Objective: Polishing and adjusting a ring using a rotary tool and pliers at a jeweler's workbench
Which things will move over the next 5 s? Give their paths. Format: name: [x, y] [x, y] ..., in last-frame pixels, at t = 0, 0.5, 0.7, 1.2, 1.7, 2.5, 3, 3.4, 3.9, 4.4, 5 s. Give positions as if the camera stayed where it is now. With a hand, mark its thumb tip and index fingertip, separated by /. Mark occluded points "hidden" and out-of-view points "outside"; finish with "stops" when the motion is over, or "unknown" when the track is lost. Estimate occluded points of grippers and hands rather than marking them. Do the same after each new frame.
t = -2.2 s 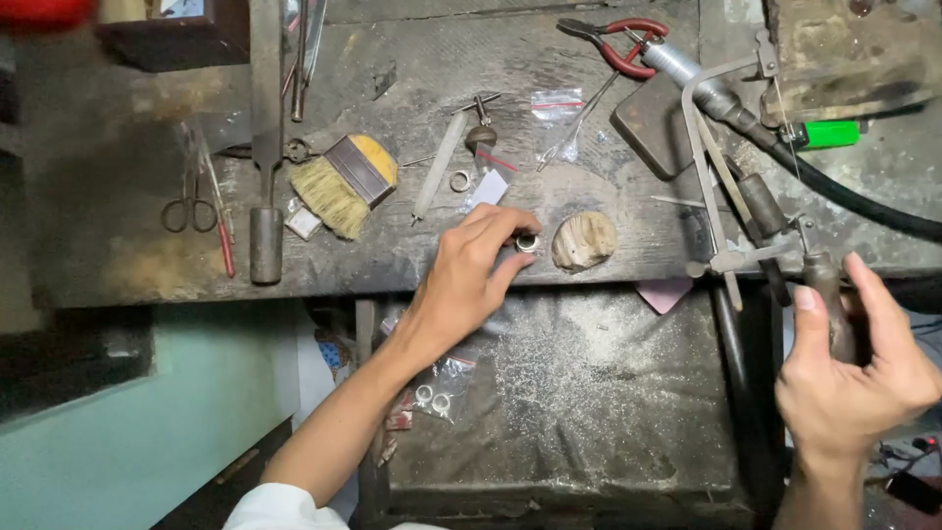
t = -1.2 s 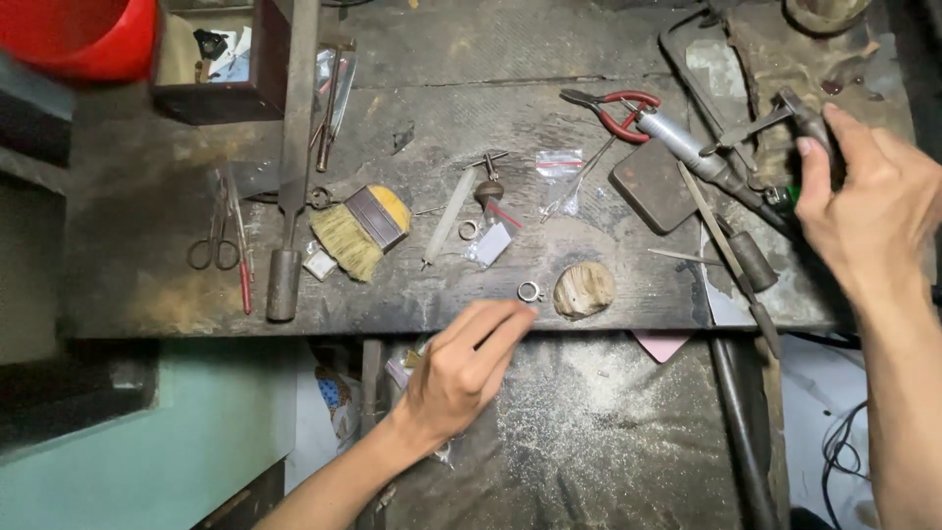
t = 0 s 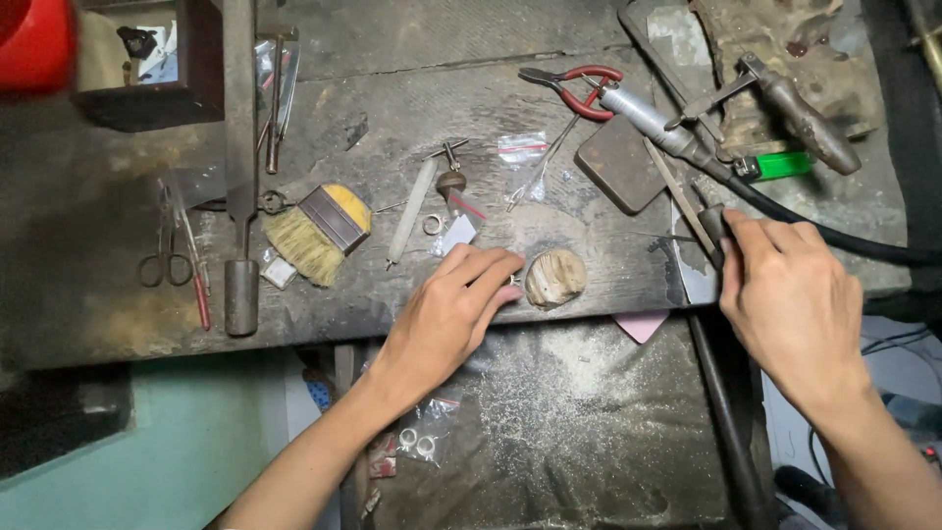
silver ring with ornate setting: [514, 280] [574, 252] [579, 255] stops
short chisel tool with cylindrical handle: [715, 225] [729, 230] [642, 284] [620, 279] [635, 270] [639, 270] [619, 287] [617, 280] [615, 280] [612, 279] [606, 278]
left hand: [520, 294]/[520, 260] [571, 259]/[586, 235] [574, 253]/[590, 246] [573, 259]/[580, 255] [571, 259]/[574, 259] stops
right hand: [731, 250]/[730, 214] [726, 256]/[726, 182] [644, 306]/[623, 256] [612, 290]/[604, 257] [606, 273]/[622, 270] [611, 272]/[612, 266] [609, 293]/[601, 268] [608, 281]/[601, 265] [606, 282]/[602, 265] [615, 292]/[602, 266] [607, 283]/[604, 268]

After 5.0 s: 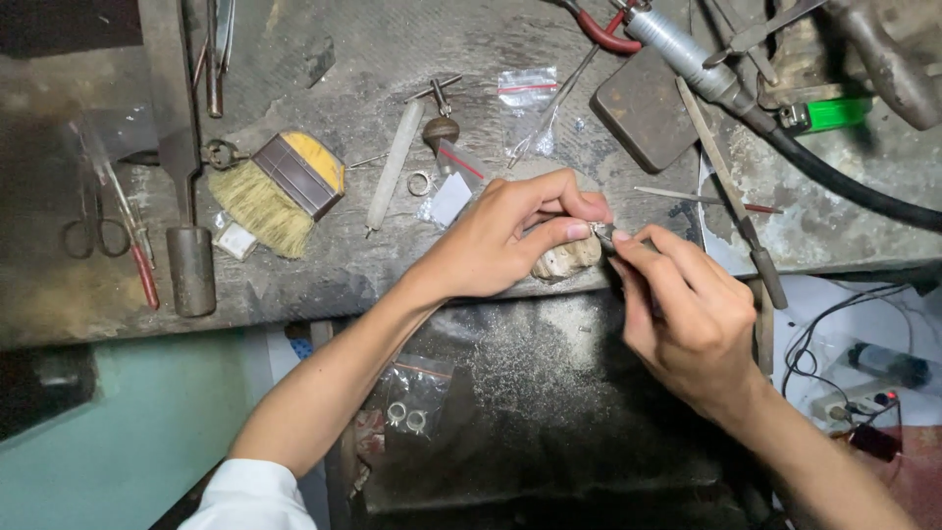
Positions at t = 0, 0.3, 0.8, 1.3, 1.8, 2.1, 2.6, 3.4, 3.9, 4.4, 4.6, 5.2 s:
short chisel tool with cylindrical handle: [621, 250] [655, 271] [650, 269] [647, 258] [658, 247] [656, 249] [663, 249] [633, 248] [632, 249] [658, 257] [652, 252] [656, 244]
left hand: [584, 229]/[583, 229] [588, 229]/[613, 192] [584, 235]/[611, 215] [582, 227]/[599, 217] [584, 228]/[590, 225] [584, 228]/[589, 225] [584, 229]/[592, 221] [581, 223]/[589, 224] [581, 225]/[592, 225] [579, 223]/[602, 213] [579, 223]/[599, 216] [577, 220]/[595, 221]
right hand: [624, 257]/[621, 241] [643, 272]/[648, 246] [634, 262]/[633, 245] [619, 254]/[623, 231] [622, 247]/[620, 231] [619, 249]/[620, 228] [624, 255]/[625, 234] [629, 256]/[613, 234] [632, 256]/[617, 234] [630, 253]/[639, 239] [623, 247]/[632, 230] [621, 231]/[627, 231]

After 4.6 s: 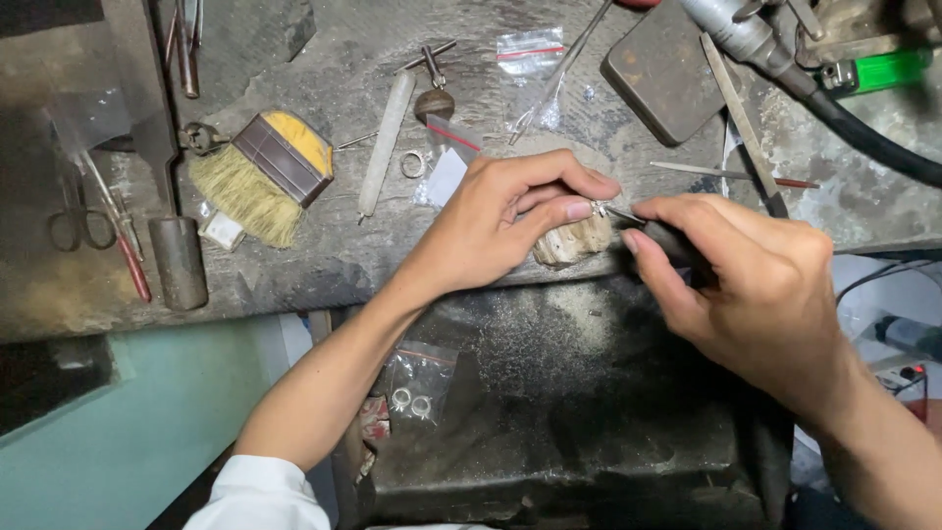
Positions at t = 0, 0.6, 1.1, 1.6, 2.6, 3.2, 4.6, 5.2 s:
silver ring with ornate setting: [598, 208] [596, 209] [600, 210] [591, 191] [569, 173] [571, 173] [596, 207] [596, 190]
short chisel tool with cylindrical handle: [667, 238] [672, 228] [707, 231] [713, 150] [684, 220] [678, 219] [676, 242] [671, 243]
left hand: [585, 207]/[607, 198] [583, 204]/[603, 204] [590, 210]/[606, 204] [588, 202]/[609, 171] [590, 190]/[588, 141] [596, 202]/[585, 134] [594, 220]/[605, 194] [590, 202]/[608, 177]
right hand: [634, 233]/[645, 214] [633, 214]/[639, 214] [648, 228]/[658, 203] [717, 158]/[729, 113] [656, 217]/[663, 164] [651, 218]/[664, 163] [649, 229]/[651, 201] [642, 232]/[645, 201]

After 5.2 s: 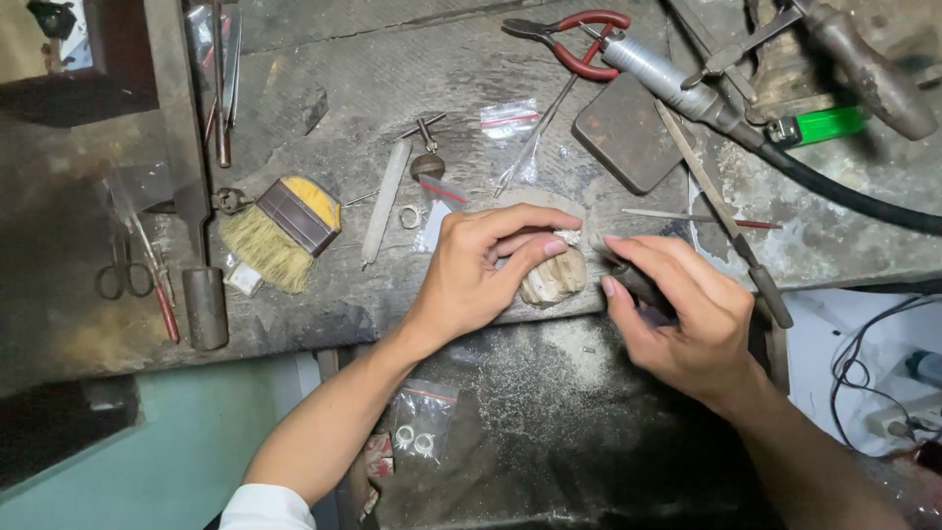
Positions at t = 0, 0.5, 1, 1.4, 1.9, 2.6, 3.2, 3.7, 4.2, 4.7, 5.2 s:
silver ring with ornate setting: [567, 236] [565, 229] [567, 246] [574, 253] [575, 252] [574, 250] [575, 252] [566, 250] stops
short chisel tool with cylindrical handle: [636, 281] [625, 278] [635, 279] [627, 275] [628, 273] [630, 259] [639, 247] [656, 283] [624, 270] [614, 271] [601, 271]
left hand: [562, 247]/[576, 225] [559, 240]/[569, 215] [571, 257]/[577, 234] [571, 260]/[578, 241] [572, 262]/[559, 254] [566, 262]/[551, 259] [568, 262]/[553, 262] [563, 256]/[581, 241] [564, 259]/[564, 256] stops
right hand: [611, 272]/[610, 245] [602, 275]/[602, 246] [618, 273]/[614, 259] [610, 264]/[609, 256] [600, 259]/[603, 253] [604, 260]/[625, 259] [605, 250]/[611, 242] [625, 285]/[628, 261] [610, 272]/[605, 264] [603, 290]/[593, 264] [607, 287]/[590, 270]

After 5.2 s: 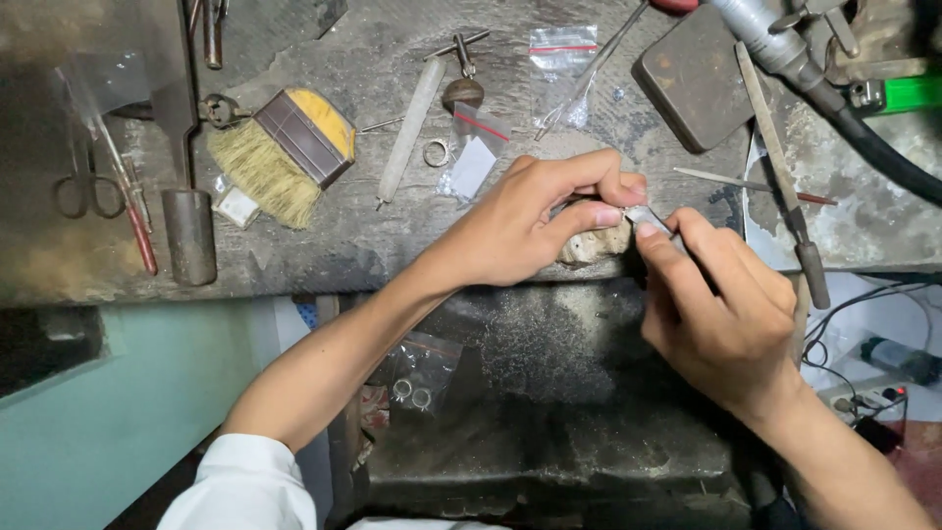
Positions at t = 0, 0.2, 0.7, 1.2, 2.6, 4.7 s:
silver ring with ornate setting: [627, 213] [628, 214] [620, 211] [630, 205] [629, 202] [622, 189]
short chisel tool with cylindrical handle: [662, 234] [667, 241] [701, 252] [695, 242] [706, 202] outside
left hand: [617, 213]/[617, 216] [614, 215]/[612, 214] [634, 239]/[632, 206] [616, 206]/[631, 197] [615, 206]/[621, 205] [616, 218]/[623, 134]
right hand: [666, 252]/[649, 231] [670, 247]/[665, 234] [682, 245]/[685, 223] [664, 233]/[666, 220] [661, 207]/[655, 216] outside

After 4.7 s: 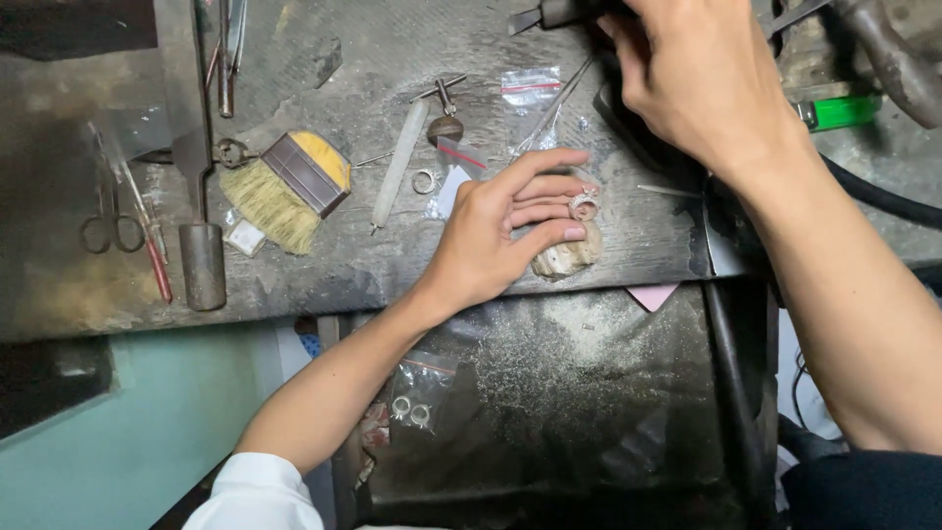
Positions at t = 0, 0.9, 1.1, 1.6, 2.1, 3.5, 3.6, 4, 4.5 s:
silver ring with ornate setting: [584, 206] [582, 207] [588, 212] [591, 213] [560, 199] [488, 229] stops
silver rotary tool handpiece: [686, 47] [686, 47] [686, 47] [686, 47] [686, 47] [605, 341] [635, 377] [672, 468] [666, 456]
slender flat metal file: [728, 175] [728, 175] [728, 175] [728, 175] [728, 175] [728, 175] [728, 175] [715, 153] [729, 125]
thin needle file with red end: [670, 190] [670, 190] [670, 190] [670, 190] [670, 190] [670, 190] [670, 190] [670, 190] [710, 153]
left hand: [583, 232]/[583, 158] [577, 219]/[585, 184] [575, 215]/[583, 178] [576, 216]/[590, 197] [555, 209]/[563, 185] [576, 334]/[565, 295] [591, 362]/[566, 320] [623, 468]/[585, 409] [626, 461]/[594, 414]
right hand: [609, 20]/[613, 7] [587, 209]/[602, 208] [577, 225]/[613, 188] [577, 222]/[611, 198] [699, 153]/[725, 128] [671, 307]/[674, 264] [624, 205]/[622, 190] [694, 229]/[740, 187] [732, 172]/[754, 119]

